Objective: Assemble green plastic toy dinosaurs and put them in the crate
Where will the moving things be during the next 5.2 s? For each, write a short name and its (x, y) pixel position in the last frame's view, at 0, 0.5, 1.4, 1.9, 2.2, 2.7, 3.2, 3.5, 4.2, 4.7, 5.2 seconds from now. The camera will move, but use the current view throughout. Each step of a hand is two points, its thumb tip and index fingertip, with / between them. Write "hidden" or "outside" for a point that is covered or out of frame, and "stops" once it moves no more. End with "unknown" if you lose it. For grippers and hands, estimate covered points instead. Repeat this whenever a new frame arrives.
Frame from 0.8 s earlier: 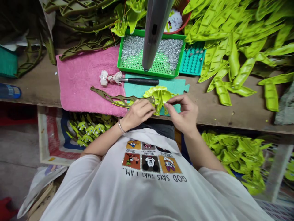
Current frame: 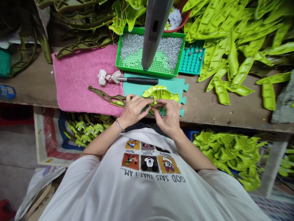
left hand: (149, 106)/(152, 102) (150, 108)/(154, 98) (147, 113)/(156, 111) (145, 115)/(153, 113) (145, 116)/(153, 114) (146, 117)/(153, 115) (147, 120)/(155, 116) (147, 120)/(156, 115) (148, 118)/(158, 112) (148, 119)/(154, 113) (149, 119)/(152, 113)
right hand: (154, 108)/(155, 102) (156, 109)/(155, 104) (160, 115)/(158, 115) (162, 117)/(160, 117) (163, 117)/(164, 115) (161, 115)/(163, 114) (159, 113)/(164, 117) (160, 112)/(166, 115) (160, 111)/(169, 112) (159, 112)/(165, 113) (157, 112)/(159, 113)

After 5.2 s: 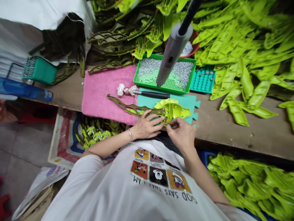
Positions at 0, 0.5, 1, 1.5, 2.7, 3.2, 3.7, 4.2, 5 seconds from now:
lime dinosaur hollow half shell: (172, 110) (169, 108) (169, 108) (169, 109) (170, 114) (171, 111) (172, 110) (166, 104) (168, 101)
lime dinosaur head shell with blue eye: hidden hidden hidden hidden hidden hidden (211, 86) (184, 116) (190, 114)
left hand: (159, 130)/(163, 125) (162, 131)/(166, 122) (164, 127)/(166, 121) (165, 127)/(166, 122) (161, 124)/(165, 124) (165, 131)/(167, 125) (163, 130)/(168, 123) stops
right hand: (168, 124)/(170, 125) (169, 123)/(168, 124) (238, 83)/(236, 83) (283, 71)/(278, 64) outside unknown

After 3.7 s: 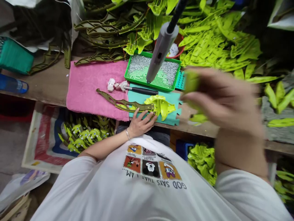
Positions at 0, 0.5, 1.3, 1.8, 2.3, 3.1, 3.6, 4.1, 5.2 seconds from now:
dark olive lattice limb: (122, 103) (121, 103) (120, 103) (113, 101) (114, 101) (116, 103) (112, 101) (105, 101) (121, 105)
lime dinosaur hollow half shell: (160, 106) (155, 101) (156, 99) hidden hidden hidden hidden hidden hidden
lime dinosaur head shell with blue eye: (191, 83) (170, 111) (175, 110) (156, 107) (158, 107) (160, 106) (162, 98) (165, 99) (163, 104)
left hand: (151, 125)/(156, 118) (152, 126)/(157, 118) (151, 126)/(155, 119) (144, 116)/(142, 104) (143, 113)/(144, 106) (142, 111)/(147, 104) (143, 108)/(145, 98) (125, 104)/(127, 97) (160, 116)/(159, 95)
right hand: (182, 97)/(179, 76) (189, 107)/(181, 99) (188, 118)/(189, 111) (173, 113)/(170, 107) (173, 112)/(170, 107) (176, 105)/(174, 104) (154, 108)/(150, 101) (128, 103)/(127, 100) (168, 117)/(167, 116)

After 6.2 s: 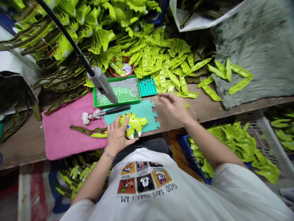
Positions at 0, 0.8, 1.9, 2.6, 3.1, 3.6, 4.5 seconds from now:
dark olive lattice limb: (94, 131) (97, 129) (94, 131) (93, 134) (94, 136) (94, 135) (82, 124)
lime dinosaur head shell with blue eye: (131, 125) (131, 124) (131, 124) (129, 124) (128, 125) (132, 123) (125, 122)
dark olive lattice limb: hidden hidden hidden hidden (192, 114) (175, 91) (170, 101)
left hand: (137, 137)/(127, 116) (137, 135)/(126, 116) (137, 134)/(127, 118) (135, 131)/(122, 114) (156, 136)/(153, 125) (145, 137)/(131, 114) (135, 141)/(120, 128)
right hand: (160, 98)/(157, 97) (183, 50)/(180, 48) (172, 44)/(171, 48) unknown

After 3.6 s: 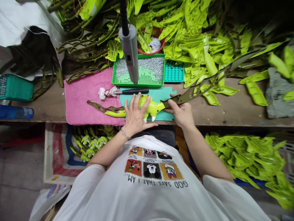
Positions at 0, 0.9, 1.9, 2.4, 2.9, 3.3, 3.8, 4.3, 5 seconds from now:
dark olive lattice limb: (108, 110) (97, 97) (95, 97) (84, 89) (78, 91) (88, 93) (90, 96) (90, 97) (88, 98)
lime dinosaur head shell with blue eye: (147, 107) (141, 104) (128, 105) (124, 107) (118, 107) (120, 106) (115, 106) (117, 107) (117, 107)
dark olive lattice limb: (214, 78) (225, 82) (171, 100) (166, 106) (168, 106) (167, 108) (171, 101) (169, 102) (168, 101)
dark olive handle cover: hidden hidden (207, 77) (148, 113) (138, 114) (147, 114) (146, 112) (151, 111) (149, 110)
lime leaf-shaped plastic piece: hidden hidden hidden hidden hidden (206, 53) (229, 59) (166, 108) (163, 106)
left hand: (158, 125)/(149, 97) (148, 125)/(136, 109) (134, 114)/(131, 106) (137, 116)/(135, 107) (133, 116)/(134, 113) (147, 120)/(150, 110) (144, 114)/(147, 105) (150, 120)/(149, 103) (145, 116)/(148, 105)
right hand: (170, 100)/(170, 96) (161, 104)/(162, 100) (206, 82)/(211, 73) (148, 117)/(143, 113) (141, 116)/(139, 111) (196, 70)/(193, 67) (211, 67)/(225, 53) (158, 114)/(158, 105) (162, 104)/(163, 102)

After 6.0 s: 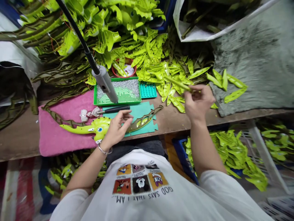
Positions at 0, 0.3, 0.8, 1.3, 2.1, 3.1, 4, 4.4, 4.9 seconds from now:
lime dinosaur head shell with blue eye: (101, 128) (101, 128) (101, 128) (101, 128) (101, 128) (100, 126) (97, 125) (97, 125) (98, 122)
dark olive lattice limb: (140, 122) (140, 122) (140, 122) (140, 122) (140, 122) (138, 131) (138, 125) (141, 119) (135, 119)
lime leaf-shaped plastic piece: (178, 84) (140, 122) (132, 120) (72, 177) (80, 150) (138, 135) (140, 128) (139, 125) (137, 122)
left hand: (132, 119)/(132, 112) (135, 126)/(139, 121) (133, 137)/(131, 132) (90, 129)/(82, 124) (84, 159)/(76, 153) (140, 125)/(136, 132) (134, 136)/(134, 131) (134, 132)/(132, 127) (118, 128)/(125, 116)
right hand: (181, 94)/(182, 91) (149, 119)/(148, 118) (127, 129)/(135, 122) (92, 167)/(78, 169) (86, 153)/(77, 149) (142, 136)/(137, 133) (145, 130)/(148, 119) (147, 119)/(152, 122) (137, 126)/(145, 117)

